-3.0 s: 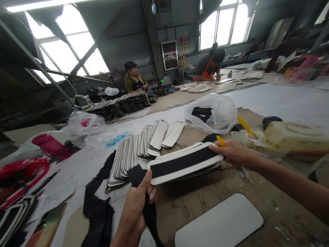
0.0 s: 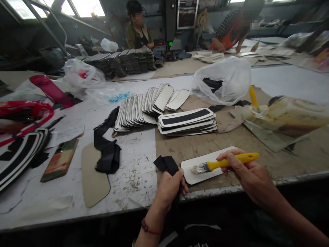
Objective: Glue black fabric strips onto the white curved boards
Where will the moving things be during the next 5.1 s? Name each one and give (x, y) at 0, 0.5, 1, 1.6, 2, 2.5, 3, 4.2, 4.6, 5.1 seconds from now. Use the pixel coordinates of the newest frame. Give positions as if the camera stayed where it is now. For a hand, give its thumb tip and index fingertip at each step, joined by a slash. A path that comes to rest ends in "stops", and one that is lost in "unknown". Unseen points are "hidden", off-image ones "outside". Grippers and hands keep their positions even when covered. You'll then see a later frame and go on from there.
yellow-handled glue brush: (225, 163) (227, 164) (236, 164) (267, 154) (273, 156) (265, 161) (229, 172) (224, 199) (231, 192) (296, 176)
black fabric strip: hidden hidden hidden hidden hidden hidden hidden (192, 185) (210, 184) (264, 181)
bunch of black fabric strips: (168, 168) (168, 168) (169, 167) (170, 166) (169, 166) (169, 166) (169, 165) (185, 190) (188, 193) (162, 192)
left hand: (184, 171)/(185, 184) (184, 172)/(184, 186) (185, 171)/(185, 186) (187, 168)/(185, 185) (186, 168)/(186, 187) (186, 169)/(186, 186) (186, 170)/(186, 187) (208, 195)/(209, 221) (215, 207)/(216, 225) (185, 194)/(181, 195)
right hand: (229, 156)/(220, 160) (228, 157)/(222, 161) (234, 158)/(229, 161) (265, 152)/(261, 152) (266, 156)/(262, 153) (254, 163)/(249, 158) (234, 169)/(225, 168) (201, 190)/(207, 193) (217, 175)/(220, 184) (260, 163)/(263, 169)

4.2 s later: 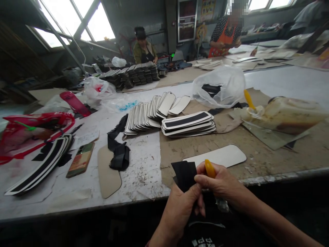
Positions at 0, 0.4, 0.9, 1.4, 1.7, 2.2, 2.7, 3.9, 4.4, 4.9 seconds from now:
yellow-handled glue brush: (215, 183) (222, 179) (278, 163) (205, 162) (197, 161) (199, 161) (246, 151) (259, 147) hidden hidden
black fabric strip: (189, 173) (205, 173) (252, 171) (212, 170) (207, 168) (209, 166) (209, 162) (210, 161) (214, 159) (210, 163)
bunch of black fabric strips: (183, 177) (187, 182) (166, 183) (173, 164) (173, 163) (173, 164) (172, 163) (172, 164) (169, 163) (161, 167)
left hand: (202, 180)/(204, 202) (209, 192)/(211, 208) (185, 184)/(182, 187) (186, 170)/(185, 176) (186, 169)/(184, 176) (187, 167)/(187, 180) (187, 167)/(189, 185) (188, 166)/(187, 186) (183, 164)/(179, 182) (175, 164)/(170, 176)
right hand: (195, 175)/(202, 180) (209, 164)/(214, 174) (248, 154)/(253, 161) (197, 168)/(201, 171) (192, 166)/(195, 169) (193, 167)/(196, 168) (232, 153)/(238, 157) (237, 146)/(241, 147) unknown

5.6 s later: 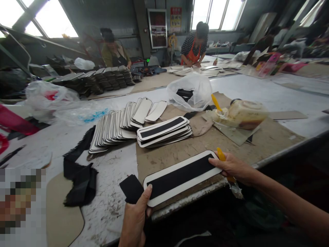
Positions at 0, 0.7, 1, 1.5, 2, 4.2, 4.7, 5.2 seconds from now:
yellow-handled glue brush: (228, 173) (206, 136) (192, 115) (201, 130) (191, 117) (191, 122) (191, 120) (190, 118)
white curved board with black strip: (163, 128) (163, 128) (163, 128) (163, 128) (162, 128) (163, 132) (167, 130) (172, 131)
white curved board: (182, 178) (168, 142) (157, 119) (171, 151) stops
black fabric strip: (182, 178) (168, 143) (158, 121) (172, 152) stops
bunch of black fabric strips: (132, 190) (125, 157) (118, 130) (133, 155) (133, 133) (132, 139) (136, 143) (121, 145)
left hand: (152, 185)/(149, 190) (137, 148)/(131, 166) (131, 122)/(124, 139) (146, 151)/(142, 165) (146, 133)/(139, 146) (144, 134)/(137, 147) (146, 133)/(140, 144) (134, 137)/(136, 147)
right hand: (208, 162)/(215, 165) (190, 126)/(198, 133) (177, 105)/(186, 112) (190, 131)/(198, 136) (182, 119)/(189, 122) (181, 127)/(189, 129) unknown

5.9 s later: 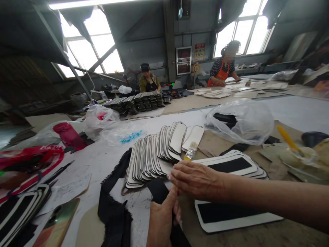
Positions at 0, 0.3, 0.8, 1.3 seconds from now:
yellow-handled glue brush: (187, 160) (155, 162) (147, 166) (143, 167)
bunch of black fabric strips: (160, 193) (145, 197) (139, 199) (136, 202)
stack of plain white curved boards: (193, 137) (193, 137) (194, 135) (178, 140)
left hand: (177, 184)/(178, 198) (152, 180)/(155, 186) (145, 181)/(150, 186) (141, 183)/(146, 188)
right hand: (180, 187)/(171, 182) (187, 153)/(193, 147) (189, 146)/(190, 143) (181, 156)/(179, 147)

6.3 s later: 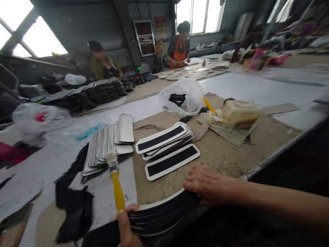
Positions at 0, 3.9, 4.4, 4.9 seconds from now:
yellow-handled glue brush: hidden (217, 106) (232, 107) (220, 127)
stack of plain white curved boards: (162, 213) (177, 178) stops
right hand: (194, 199)/(191, 194) (213, 109)/(215, 111) (232, 103)/(234, 110) unknown

